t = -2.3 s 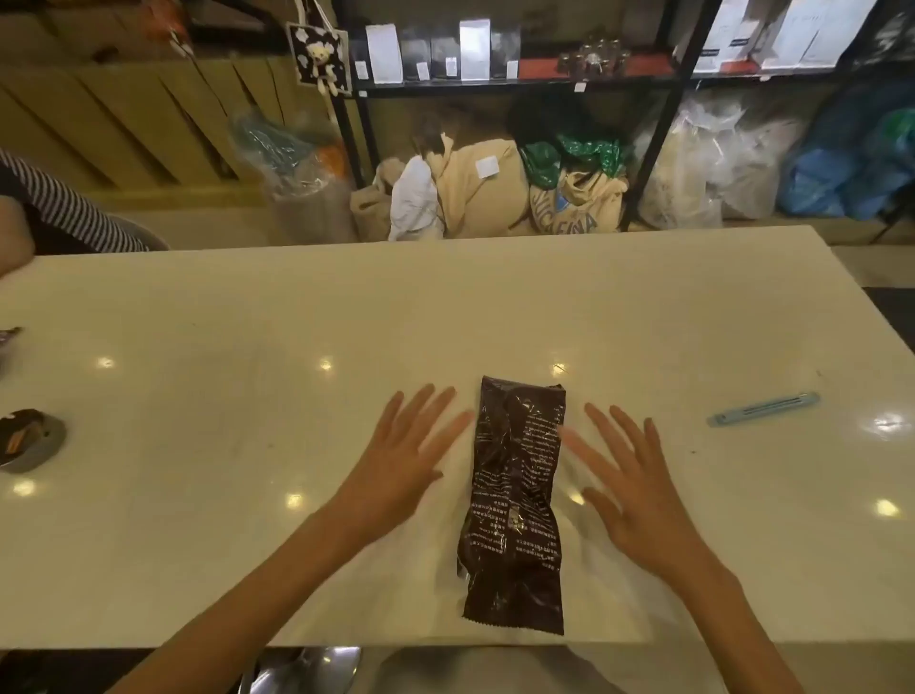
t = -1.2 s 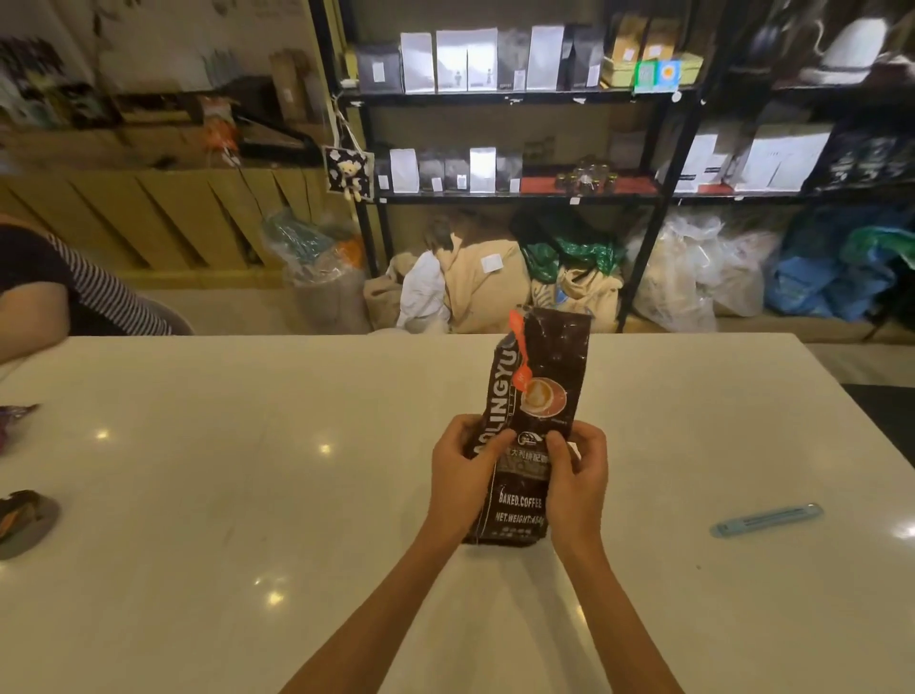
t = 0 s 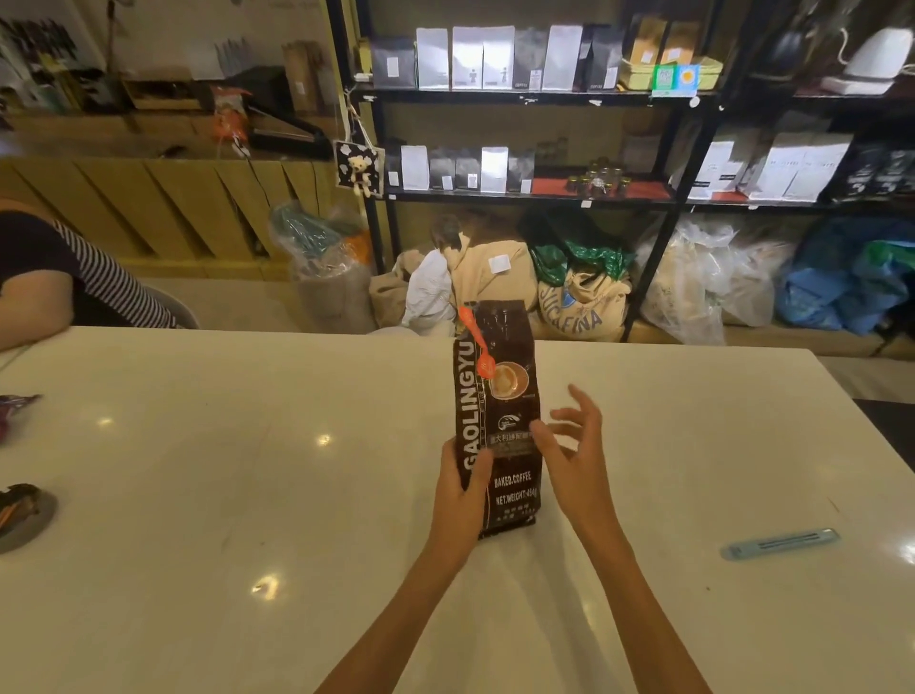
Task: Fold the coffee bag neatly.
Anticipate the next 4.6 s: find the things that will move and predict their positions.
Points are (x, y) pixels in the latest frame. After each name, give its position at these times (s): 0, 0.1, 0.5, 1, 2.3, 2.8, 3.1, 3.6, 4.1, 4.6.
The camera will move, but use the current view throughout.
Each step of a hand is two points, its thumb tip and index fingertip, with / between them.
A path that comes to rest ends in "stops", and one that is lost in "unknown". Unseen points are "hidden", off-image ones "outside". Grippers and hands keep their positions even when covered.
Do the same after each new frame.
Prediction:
brown coffee bag: (497, 419) (505, 422) (535, 420) (529, 442) (536, 416) (531, 434) (528, 442) (510, 455) (511, 494) (502, 493)
left hand: (486, 448)/(482, 433) (468, 444)/(488, 436) (486, 452)/(501, 442) (502, 429)/(497, 416) (510, 378)/(513, 386) (501, 385)/(486, 385) (474, 377)/(479, 356) (501, 429)/(504, 396) (494, 455)/(501, 416) (480, 423)/(485, 429)
right hand: (533, 420)/(560, 390) (534, 438)/(551, 418) (569, 439)/(567, 432) (556, 428)/(549, 425) (572, 399)/(585, 401) (558, 380)/(556, 370) (577, 377)/(537, 389) (533, 377)/(557, 336) (540, 454)/(539, 427) (527, 432)/(531, 425)

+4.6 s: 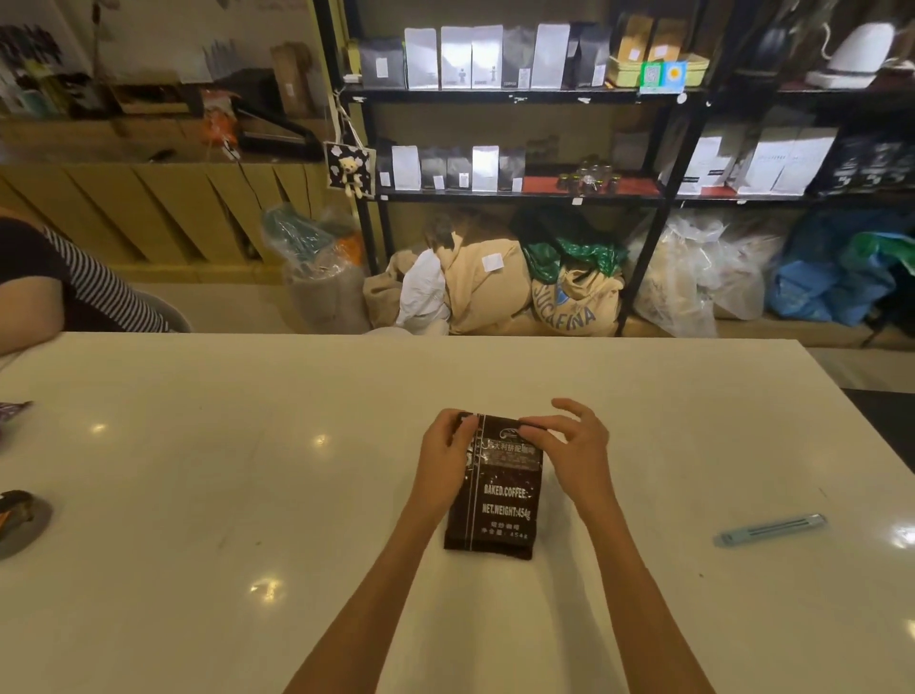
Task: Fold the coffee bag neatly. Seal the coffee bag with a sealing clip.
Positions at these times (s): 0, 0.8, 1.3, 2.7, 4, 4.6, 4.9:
brown coffee bag: (496, 486) (491, 476) (527, 504) (600, 500) (580, 498) stops
light blue sealing clip: (772, 529) (772, 529) (772, 529) (605, 470) (678, 448) (583, 439) (579, 439)
left hand: (474, 418)/(478, 424) (478, 437)/(475, 438) (504, 448)/(509, 471) (570, 448)/(574, 463) (563, 461)/(540, 433) (577, 462)/(520, 415) (576, 462)/(511, 409)
right hand: (520, 425)/(524, 418) (494, 443)/(505, 444) (579, 463)/(541, 495) (644, 471)/(624, 474) (725, 472)/(718, 463) (614, 443)/(629, 430) (607, 441)/(624, 424)

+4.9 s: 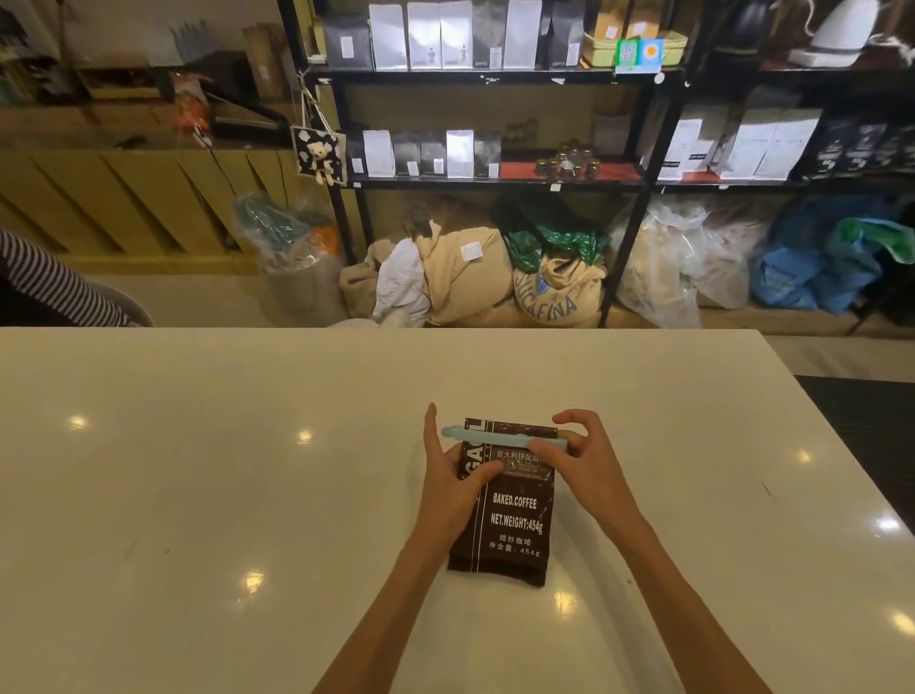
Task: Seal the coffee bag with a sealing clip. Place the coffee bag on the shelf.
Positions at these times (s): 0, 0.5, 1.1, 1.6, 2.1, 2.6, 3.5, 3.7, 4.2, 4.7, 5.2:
brown coffee bag: (508, 502) (509, 504) (501, 500) (502, 500) (502, 500) (486, 480) (540, 559) outside outside outside outside
light blue sealing clip: (505, 438) (504, 441) (494, 437) (494, 437) (496, 439) (472, 419) (564, 484) (784, 666) hidden hidden outside
left hand: (500, 463)/(437, 406) (502, 463)/(443, 406) (460, 437)/(460, 428) (457, 436)/(456, 432) (458, 435)/(456, 434) (458, 445)/(462, 446) (512, 503)/(532, 518) (682, 647)/(698, 678) outside outside outside
right hand: (532, 440)/(554, 422) (516, 446)/(520, 440) (508, 437)/(513, 438) (507, 437)/(514, 438) (508, 437)/(515, 437) (491, 433)/(501, 423) (587, 564)/(567, 558) outside unknown

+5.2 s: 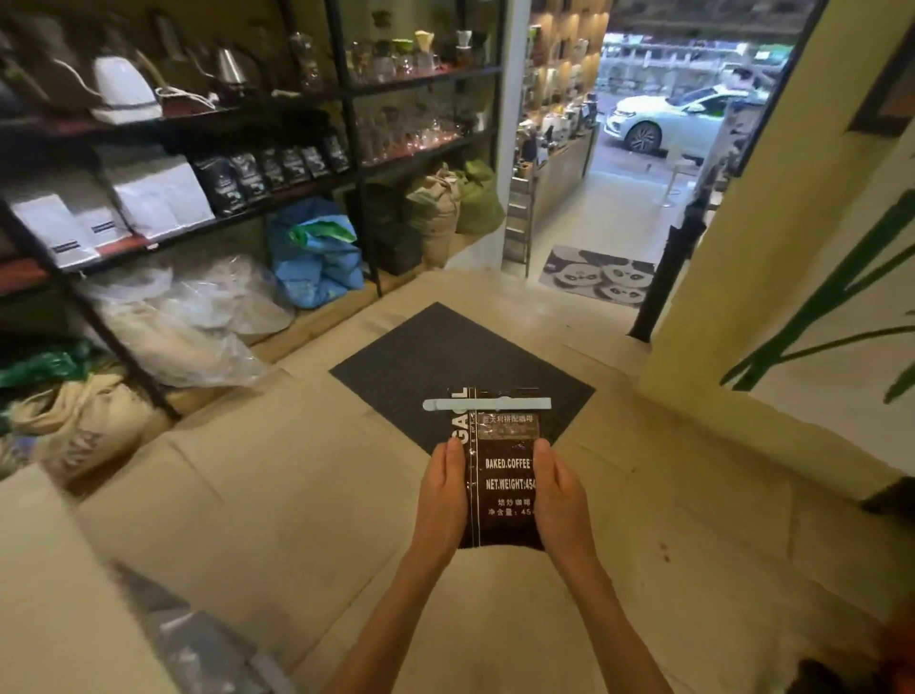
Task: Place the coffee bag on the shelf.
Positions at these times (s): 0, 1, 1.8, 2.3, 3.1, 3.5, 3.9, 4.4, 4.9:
brown coffee bag: (497, 468) (127, 302) outside outside outside outside outside outside outside
light blue sealing clip: (488, 403) (78, 276) outside outside outside outside outside outside outside
left hand: (459, 441)/(478, 450) (82, 307)/(102, 314) outside outside outside outside outside outside outside
right hand: (536, 444)/(510, 458) (136, 274)/(127, 294) outside outside outside outside outside outside outside

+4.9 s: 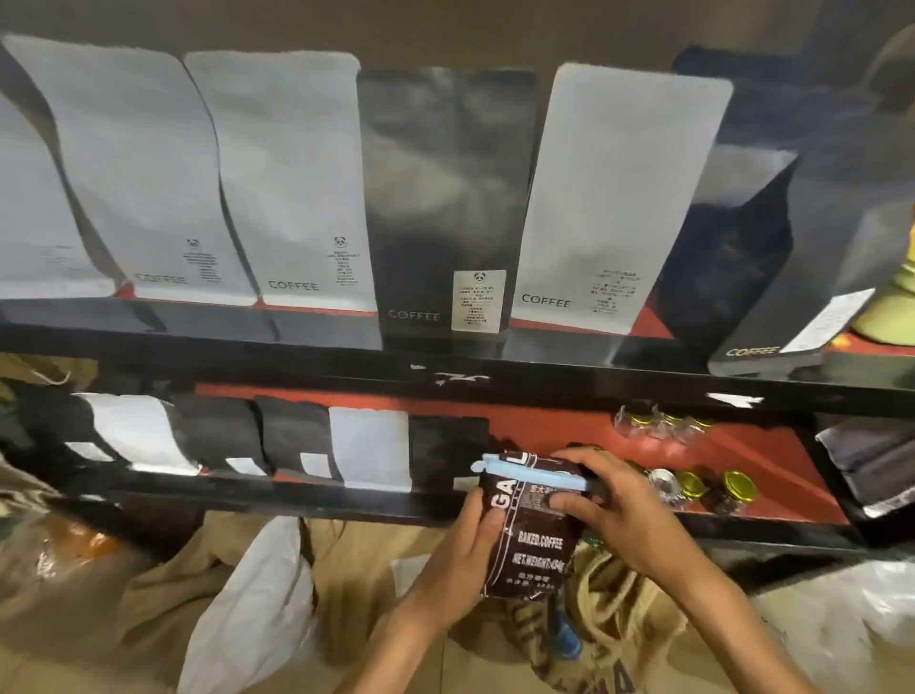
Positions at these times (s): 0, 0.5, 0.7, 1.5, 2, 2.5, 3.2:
brown coffee bag: (532, 527) (554, 456) (542, 469) (528, 467) stops
light blue sealing clip: (530, 474) (550, 432) (536, 447) (523, 441) (523, 440) (533, 441) (544, 443)
left hand: (518, 525)/(529, 495) (468, 439)/(479, 406) (457, 429)/(482, 415) (456, 428)/(480, 418) (461, 426)/(482, 410) (475, 440)/(485, 422) (514, 445)/(524, 424)
right hand: (551, 504)/(547, 466) (567, 446)/(565, 420) (552, 458)/(551, 431) (542, 453)/(539, 429) (544, 449)/(541, 424) (572, 452)/(595, 419) (558, 509)/(515, 502)

